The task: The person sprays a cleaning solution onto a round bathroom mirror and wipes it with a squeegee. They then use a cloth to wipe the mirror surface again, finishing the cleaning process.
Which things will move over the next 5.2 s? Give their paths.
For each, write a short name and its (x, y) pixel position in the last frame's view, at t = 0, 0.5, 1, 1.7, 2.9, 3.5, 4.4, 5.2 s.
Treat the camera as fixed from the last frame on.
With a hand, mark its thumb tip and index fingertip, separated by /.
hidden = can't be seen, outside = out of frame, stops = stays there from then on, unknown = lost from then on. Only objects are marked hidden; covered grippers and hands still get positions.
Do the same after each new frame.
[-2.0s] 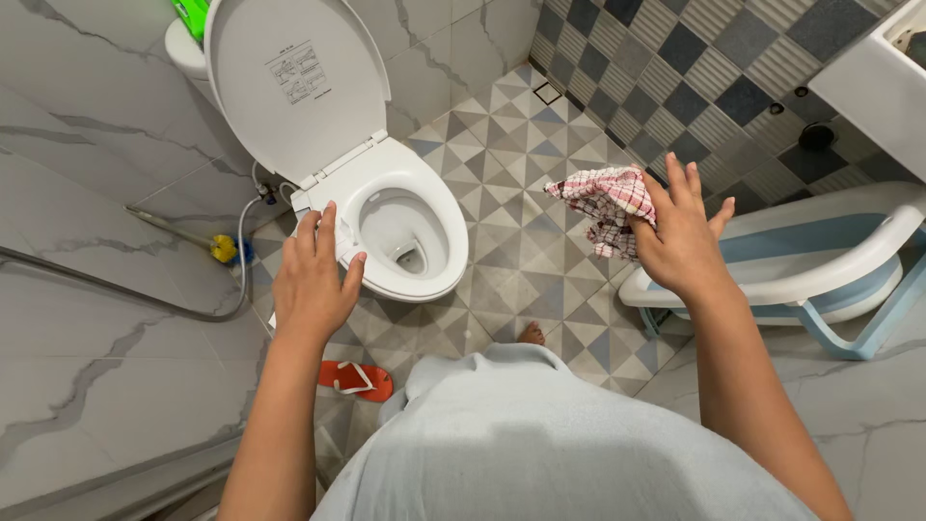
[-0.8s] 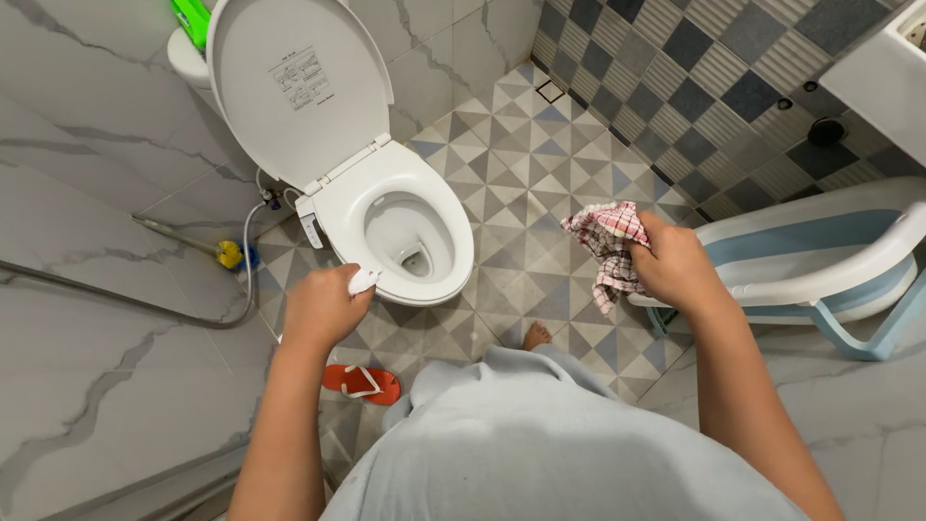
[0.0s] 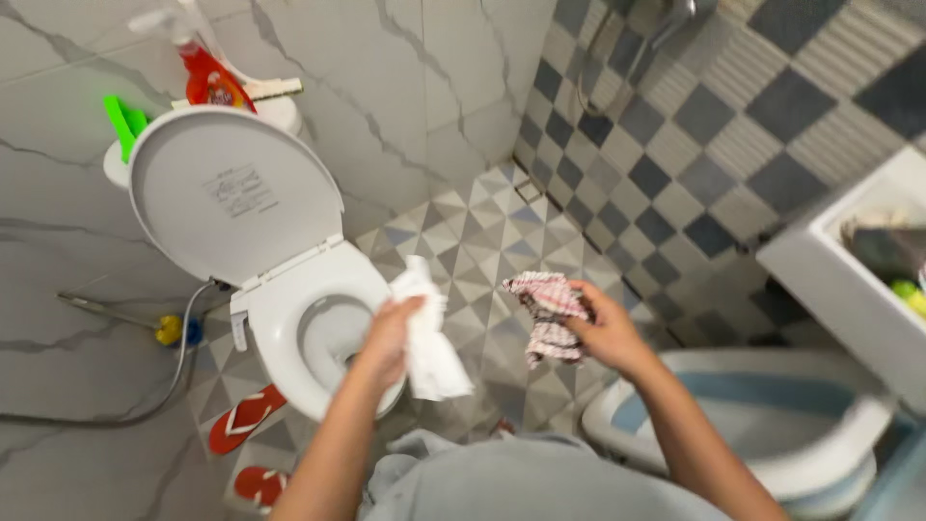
red and white checkered cloth: (550, 311) (474, 227) (431, 109) (345, 58) (311, 40) (311, 40) (311, 40) hidden
white tissue: (427, 333) (451, 230) (402, 106) (342, 21) outside outside outside hidden
red spray bottle: (211, 75) (211, 75) (211, 75) (211, 75) (442, 16) (444, 39) (564, 48) outside
white and green squeegee: (246, 81) (246, 81) (246, 81) (246, 81) (246, 81) (297, 100) (444, 65) outside
left hand: (422, 302)/(429, 294) (466, 234)/(458, 227) (438, 172)/(439, 172) (358, 149)/(350, 153) (304, 133)/(242, 114) (273, 60)/(250, 60) (381, 101)/(383, 110) (883, 68)/(879, 55)
right hand: (562, 319)/(555, 286) (471, 276)/(465, 240) (442, 189)/(448, 154) (376, 111)/(383, 100) (441, 78)/(439, 56) (447, 100)/(446, 79) (560, 88)/(570, 74) outside

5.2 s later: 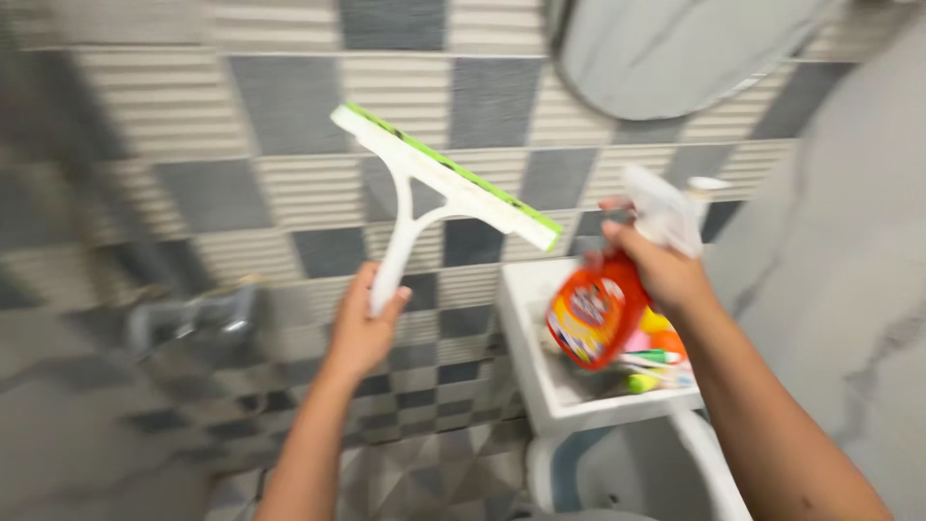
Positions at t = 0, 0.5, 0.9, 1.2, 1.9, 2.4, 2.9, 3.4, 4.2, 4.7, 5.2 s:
red spray bottle: (608, 289) (647, 161) (646, 101) (637, 56) (731, 40) (633, 158) (608, 157) (794, 2) (540, 370) (539, 415) (504, 264)
white and green squeegee: (422, 195) (494, 89) (477, 28) (468, 23) (467, 40) (462, 94) (459, 121) (453, 68) (401, 298) (431, 316) (365, 350)
left hand: (406, 292)/(393, 282) (417, 138)/(416, 121) (391, 79)/(389, 60) (385, 87)/(383, 73) (389, 110)/(387, 100) (390, 153)/(388, 142) (388, 175)/(385, 171) (380, 141)/(377, 132) (366, 356)/(362, 349) (401, 361)/(392, 373) (348, 408)/(345, 427)
right hand: (609, 232)/(608, 209) (665, 86)/(692, 39) (674, 13)/outside outside outside (659, 87)/(673, 64) (630, 85)/(641, 64) outside (551, 325)/(560, 298) (554, 369)/(574, 347) (503, 221)/(523, 204)

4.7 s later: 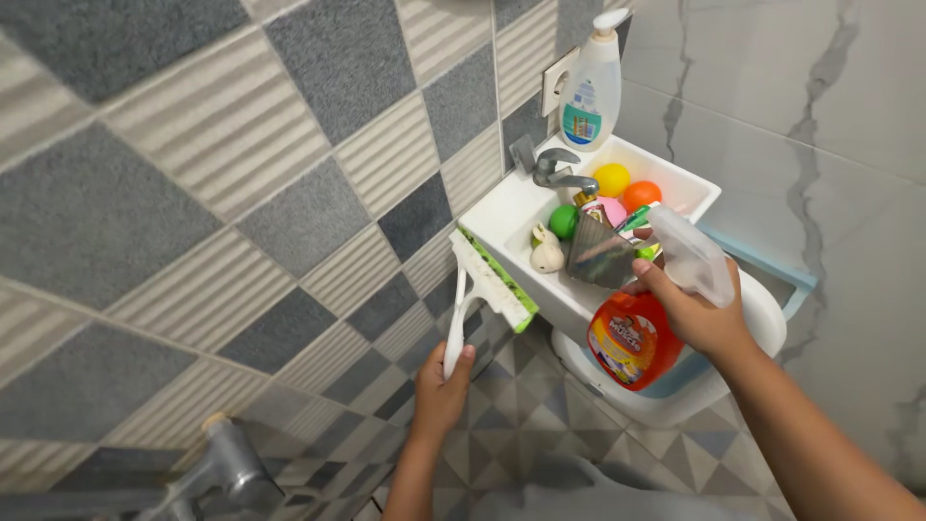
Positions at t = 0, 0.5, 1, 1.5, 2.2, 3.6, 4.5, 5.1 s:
red spray bottle: (647, 318) (517, 198) (541, 154) stops
white and green squeegee: (479, 291) (436, 359) (461, 300) outside outside outside outside outside
left hand: (471, 348)/(468, 363) (453, 421)/(460, 438) (486, 401)/(474, 389) (642, 161)/(632, 85) outside outside outside outside
right hand: (640, 269)/(643, 236) (491, 152)/(499, 123) (528, 186)/(561, 131) (656, 57)/(639, 34) outside outside outside (571, 8)/outside

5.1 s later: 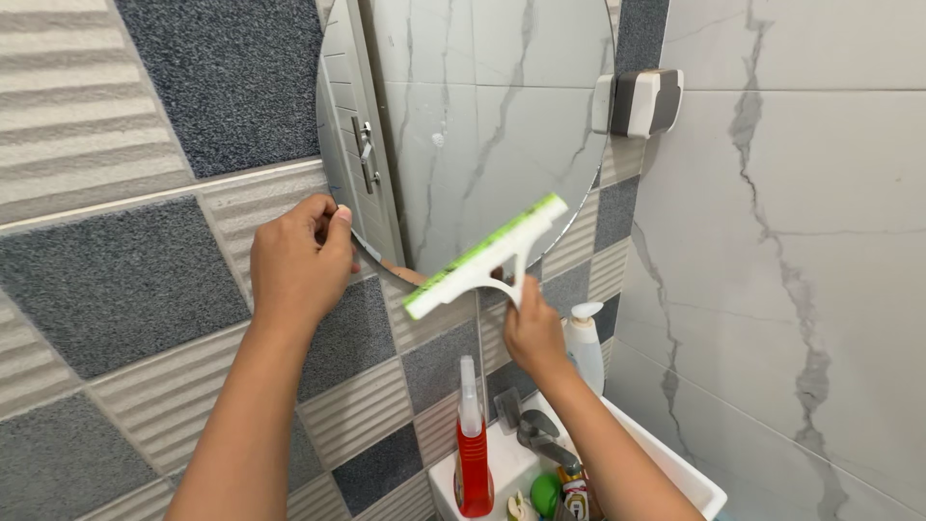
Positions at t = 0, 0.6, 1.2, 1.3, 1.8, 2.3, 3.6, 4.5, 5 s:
white and green squeegee: (496, 265) (499, 242) (517, 237) (540, 233) (550, 196) (511, 141) (470, 134) (445, 100) (454, 134)
left hand: (342, 211)/(346, 231) (343, 213)/(347, 231) (343, 213)/(346, 234) (347, 214)/(344, 224) (347, 216)/(345, 221) (324, 220)/(347, 222) (338, 228)/(335, 231) stops
right hand: (514, 298)/(515, 282) (517, 283)/(523, 267) (528, 276)/(533, 264) (545, 273)/(550, 262) (553, 239)/(562, 230) (527, 175)/(530, 188) (485, 158)/(493, 168) (464, 135)/(480, 140) (470, 167)/(483, 170)

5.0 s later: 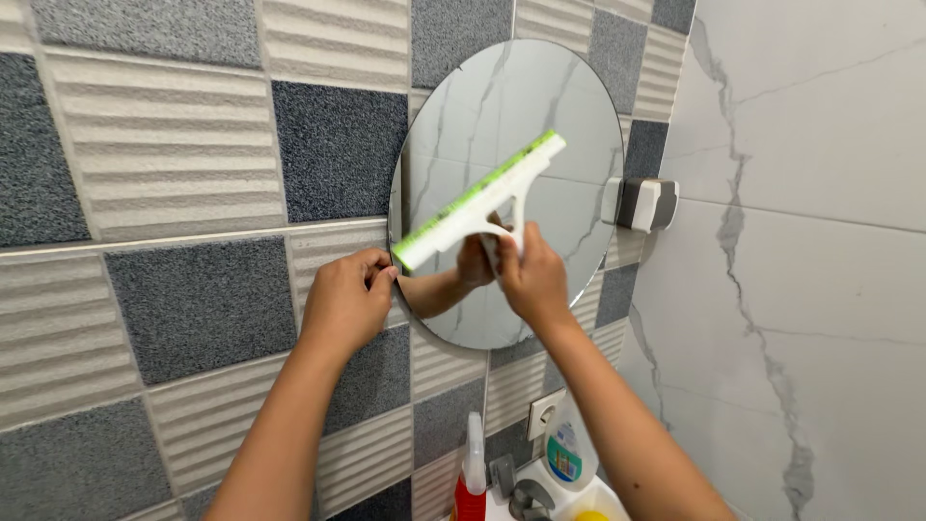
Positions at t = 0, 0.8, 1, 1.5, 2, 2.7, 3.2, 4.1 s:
white and green squeegee: (493, 208) (489, 151) (499, 219) (499, 232) (502, 239) (519, 290) (507, 254) (508, 167)
right hand: (504, 236)/(513, 239) (503, 181)/(515, 194) (510, 241)/(518, 250) (513, 259)/(524, 261) (515, 273)/(518, 275) (524, 305)/(529, 311) (515, 278)/(529, 287) (517, 206)/(520, 223)

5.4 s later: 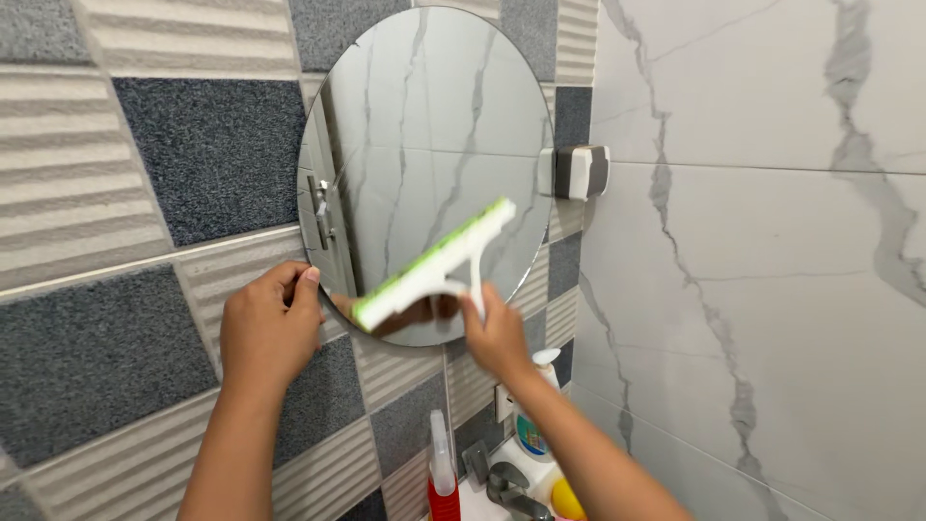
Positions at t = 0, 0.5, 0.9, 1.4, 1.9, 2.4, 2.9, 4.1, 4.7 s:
white and green squeegee: (449, 271) (471, 322) (482, 266) (471, 190) (451, 145) (435, 88) (419, 77) (408, 66) (383, 118)
left hand: (312, 272)/(319, 280) (308, 271)/(320, 282) (284, 261)/(322, 285) (253, 251)/(319, 284) (228, 248)/(319, 282) (230, 245)/(317, 282) (322, 288)/(311, 286) (324, 293)/(315, 295) (324, 295)/(318, 297)
right hand: (468, 300)/(475, 309) (482, 335)/(487, 338) (488, 285)/(496, 298) (479, 213)/(490, 228) (462, 173)/(466, 191) (447, 124)/(446, 149) (433, 115)/(438, 145) (422, 100)/(435, 120) (413, 136)/(432, 128)

